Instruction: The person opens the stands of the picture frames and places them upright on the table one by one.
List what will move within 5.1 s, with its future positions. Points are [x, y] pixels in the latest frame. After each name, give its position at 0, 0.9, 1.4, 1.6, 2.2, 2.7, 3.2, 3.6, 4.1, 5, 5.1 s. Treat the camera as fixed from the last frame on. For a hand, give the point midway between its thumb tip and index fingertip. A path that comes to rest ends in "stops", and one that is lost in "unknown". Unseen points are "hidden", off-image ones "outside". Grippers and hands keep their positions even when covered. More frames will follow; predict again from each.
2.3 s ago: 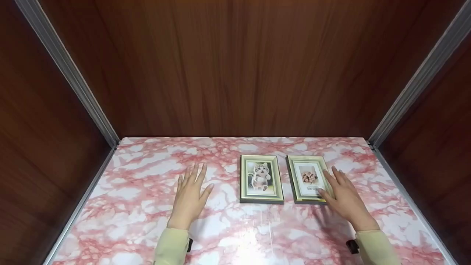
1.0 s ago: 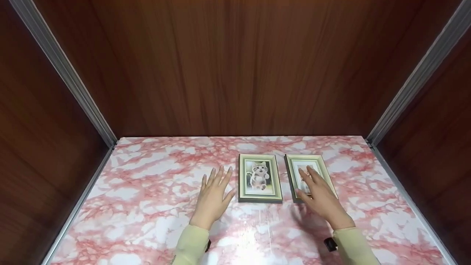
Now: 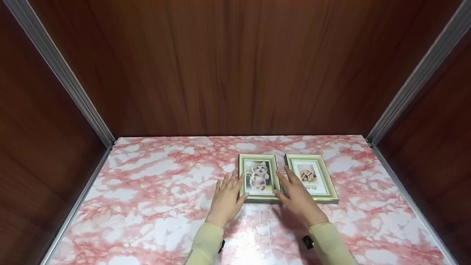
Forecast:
picture frame with kitten photo: [259, 177] [259, 177] [259, 177] [259, 177] [259, 176] [259, 176] [258, 175] [258, 170] stops
right hand: [279, 178] [271, 183] [269, 185] [269, 186] [271, 184] [271, 185] [271, 182] [272, 177] [279, 172] [285, 171] [284, 172]

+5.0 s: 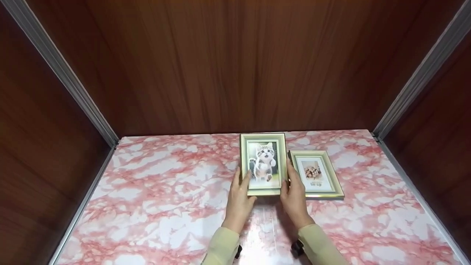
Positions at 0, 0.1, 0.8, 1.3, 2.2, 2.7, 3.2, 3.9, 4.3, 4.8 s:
picture frame with kitten photo: [264, 164] [263, 164] [264, 165] [266, 166] [268, 173] [268, 174] [269, 175] [282, 181] stops
left hand: [256, 181] [256, 180] [258, 181] [260, 183] [260, 190] [261, 191] [263, 197] [257, 202] [265, 205] [261, 199]
right hand: [289, 168] [288, 169] [283, 169] [287, 166] [290, 170] [290, 170] [291, 169] [299, 174] stops

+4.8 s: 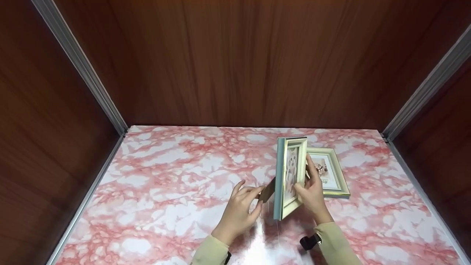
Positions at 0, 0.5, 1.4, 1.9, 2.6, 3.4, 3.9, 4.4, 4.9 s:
picture frame with kitten photo: [291, 175] [290, 178] [289, 178] [285, 177] [278, 176] [262, 178] [263, 178] [261, 176] [257, 172]
left hand: [267, 192] [259, 187] [256, 182] [255, 186] [251, 182] [241, 174] [242, 168] [242, 169] [238, 164]
right hand: [306, 168] [303, 169] [303, 170] [302, 169] [299, 169] [286, 170] [287, 171] [285, 170] [281, 167]

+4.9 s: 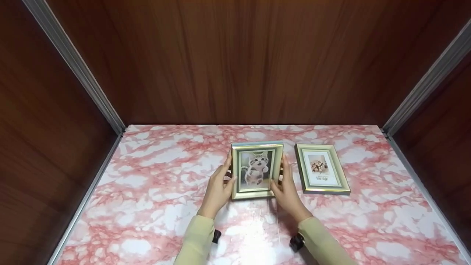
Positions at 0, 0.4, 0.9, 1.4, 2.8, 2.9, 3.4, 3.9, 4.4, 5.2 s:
left hand: [237, 163] [235, 164] [235, 164] [235, 164] [233, 163] [233, 163] [234, 165] [234, 175] [249, 186] [287, 199]
right hand: [281, 165] [281, 165] [282, 166] [282, 167] [281, 167] [281, 167] [281, 169] [285, 174] [292, 181] [303, 188]

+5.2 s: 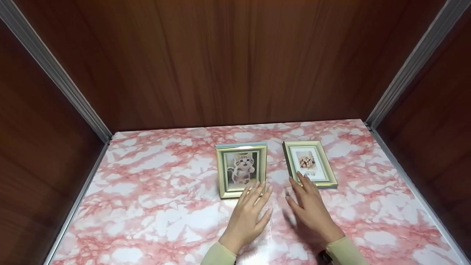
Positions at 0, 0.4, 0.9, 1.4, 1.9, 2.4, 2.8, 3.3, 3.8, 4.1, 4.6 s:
left hand: [275, 196] [293, 197] [298, 188] [301, 181] [302, 173] [302, 170] [303, 167] [304, 168] [306, 171] [306, 174] [303, 174]
right hand: [292, 185] [303, 182] [319, 181] [325, 176] [328, 171] [329, 165] [326, 161] [324, 159] [323, 161] stops

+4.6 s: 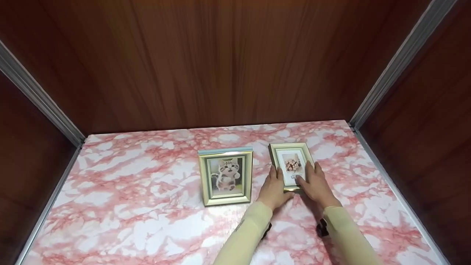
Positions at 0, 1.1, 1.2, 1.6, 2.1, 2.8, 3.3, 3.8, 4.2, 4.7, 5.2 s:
picture frame with bouquet photo: [294, 166] [293, 166] [294, 166] [294, 166] [294, 165] [296, 164] [299, 165] [299, 166] [299, 166] [302, 168] [303, 169]
left hand: [290, 178] [291, 176] [292, 175] [291, 175] [293, 176] [289, 172] [293, 171] [285, 168] [285, 167] [287, 169] [288, 170]
right hand: [307, 166] [307, 166] [308, 166] [307, 166] [308, 166] [308, 168] [309, 169] [309, 170] [311, 167] [322, 162] [325, 160]

